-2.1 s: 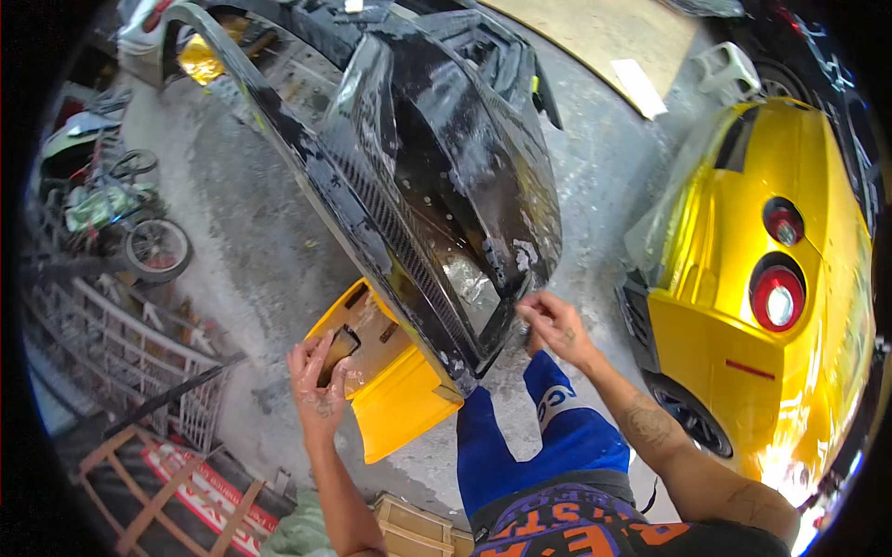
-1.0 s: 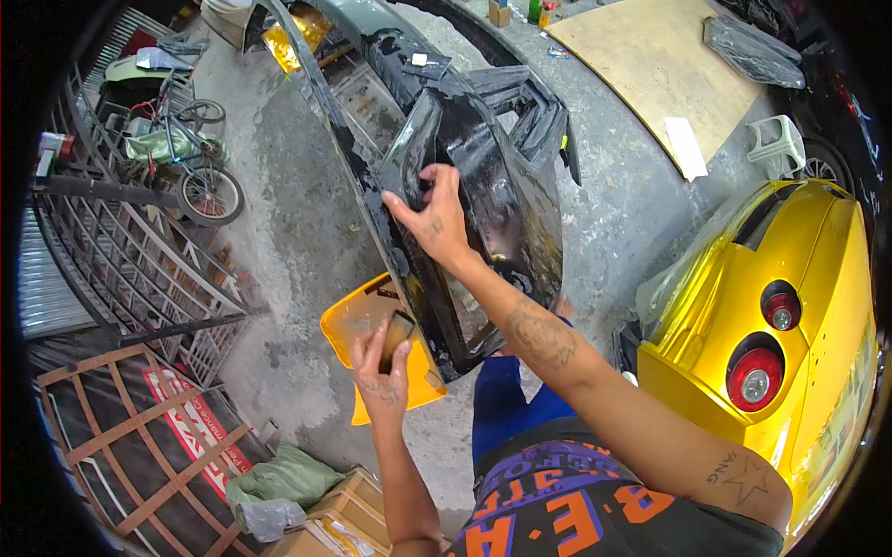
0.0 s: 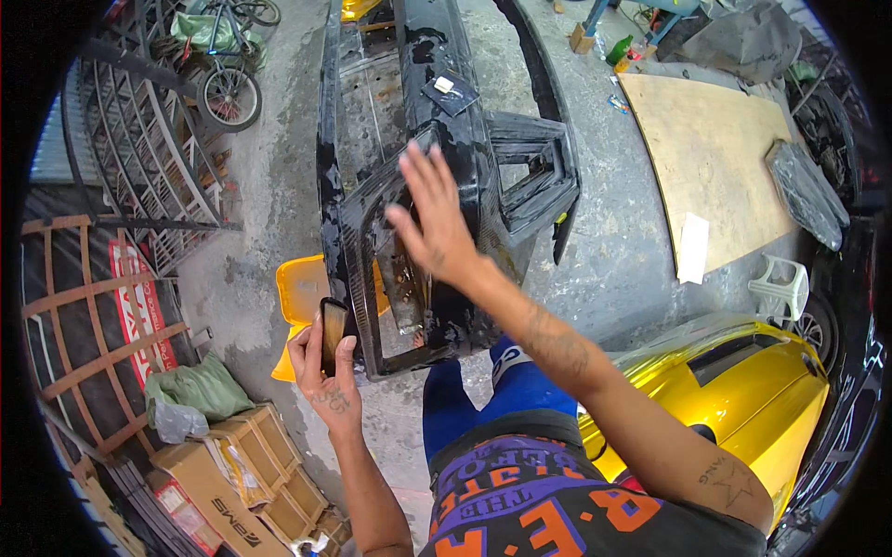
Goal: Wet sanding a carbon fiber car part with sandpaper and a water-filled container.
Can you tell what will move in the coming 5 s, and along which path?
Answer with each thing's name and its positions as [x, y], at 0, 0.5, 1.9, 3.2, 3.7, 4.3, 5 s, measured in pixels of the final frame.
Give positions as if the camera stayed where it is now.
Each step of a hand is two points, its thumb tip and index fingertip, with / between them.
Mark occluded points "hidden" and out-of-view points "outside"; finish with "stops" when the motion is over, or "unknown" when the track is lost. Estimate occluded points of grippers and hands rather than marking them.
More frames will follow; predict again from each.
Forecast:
sanding block wrapped in sandpaper: [332, 334] [351, 376] [441, 370] [410, 317] [416, 382] [494, 377] [438, 365]
left hand: [344, 339]/[319, 315] [362, 376]/[339, 365] [425, 373]/[421, 368] [398, 342]/[395, 337] [413, 381]/[407, 393] [478, 383]/[480, 377] [425, 373]/[424, 368]
right hand: [392, 214]/[406, 157] [360, 155]/[390, 155] [381, 147]/[354, 147] [378, 195]/[359, 172] [374, 179]/[348, 150] [409, 78]/[375, 41] outside

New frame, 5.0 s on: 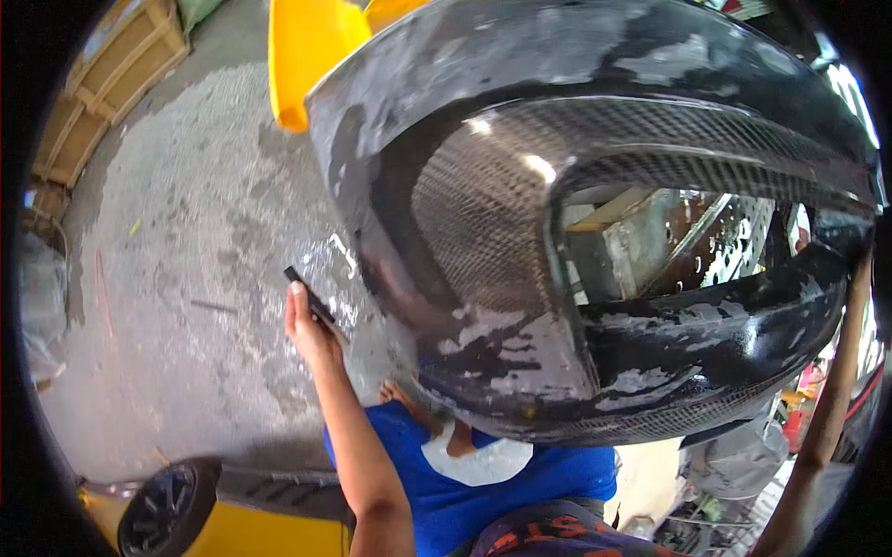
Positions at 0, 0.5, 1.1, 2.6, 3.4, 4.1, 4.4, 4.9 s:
sanding block wrapped in sandpaper: [316, 305] [292, 226] [247, 106] [765, 153] [773, 119] [741, 133] [804, 77] [796, 139]
left hand: [294, 286]/[299, 279] [282, 208]/[285, 197] [282, 104]/[242, 21] [734, 146]/[821, 138] [738, 118]/[824, 111] [726, 123]/[806, 110] unknown

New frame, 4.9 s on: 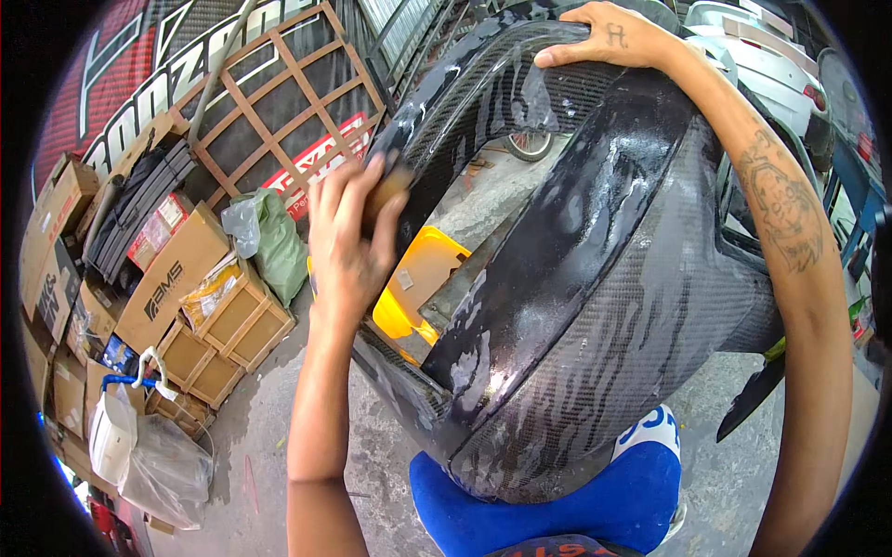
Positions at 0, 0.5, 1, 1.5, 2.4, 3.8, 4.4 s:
sanding block wrapped in sandpaper: [386, 195] [405, 148] [371, 229] [350, 236] [380, 200] [319, 227] [369, 230]
left hand: [395, 202]/[382, 162] [411, 158]/[403, 112] [384, 228]/[372, 189] [369, 238]/[344, 204] [385, 209]/[373, 172] [337, 226]/[313, 195] [375, 223]/[360, 192]

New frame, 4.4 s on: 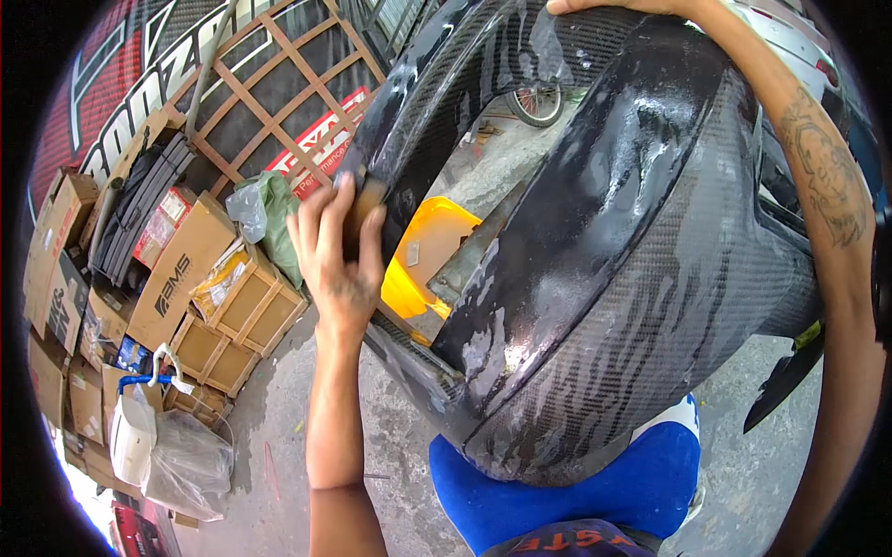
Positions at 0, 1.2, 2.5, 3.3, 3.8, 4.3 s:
sanding block wrapped in sandpaper: [362, 209] [364, 209] [530, 499] [467, 468] [465, 487] [471, 521]
left hand: [370, 201]/[349, 168] [370, 199]/[354, 168] [510, 527]/[515, 453] [467, 493]/[458, 420] [445, 509]/[500, 453] [446, 526]/[515, 472]
right hand: [551, 12]/outside [552, 12]/[590, 3] [573, 538]/[566, 498] [534, 483]/[537, 453] [529, 481]/[511, 448] [525, 520]/[511, 436]

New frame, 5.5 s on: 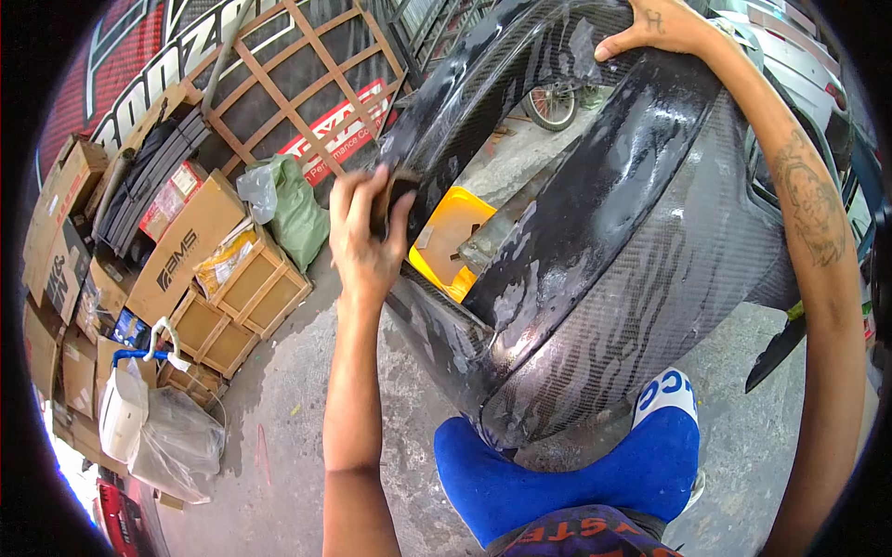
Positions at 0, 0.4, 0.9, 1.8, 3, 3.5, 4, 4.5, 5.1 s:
sanding block wrapped in sandpaper: [393, 202] [400, 174] [405, 176] [415, 163] [409, 178] [429, 132] [414, 142] [412, 168] [367, 172]
left hand: [411, 194]/[391, 165] [413, 186]/[394, 153] [413, 177]/[397, 143] [429, 152]/[415, 118] [422, 160]/[412, 125] [426, 138]/[418, 101] [422, 138]/[414, 103] [418, 150]/[413, 116] [388, 163]/[366, 130]

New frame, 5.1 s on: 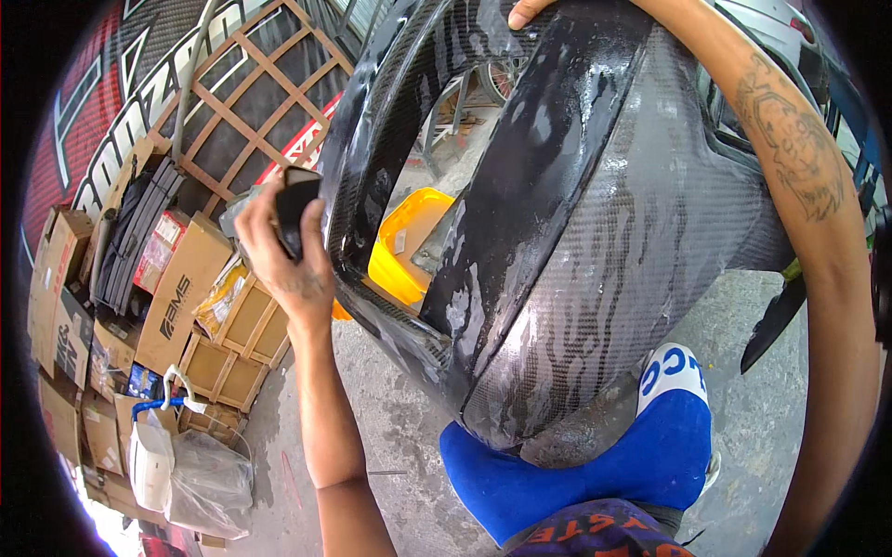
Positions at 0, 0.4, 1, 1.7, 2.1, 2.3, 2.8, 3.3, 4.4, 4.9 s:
sanding block wrapped in sandpaper: [295, 209] [335, 182] [331, 170] [334, 194] [332, 187] [337, 206] [335, 159] [338, 201] [344, 127] [281, 149]
left hand: [315, 194]/[286, 168] [347, 164]/[328, 138] [339, 170]/[318, 146] [340, 179]/[320, 157] [341, 174]/[319, 154] [344, 180]/[320, 166] [346, 161]/[322, 131] [347, 181]/[330, 149] [352, 131]/[336, 99] [315, 136]/[288, 116]

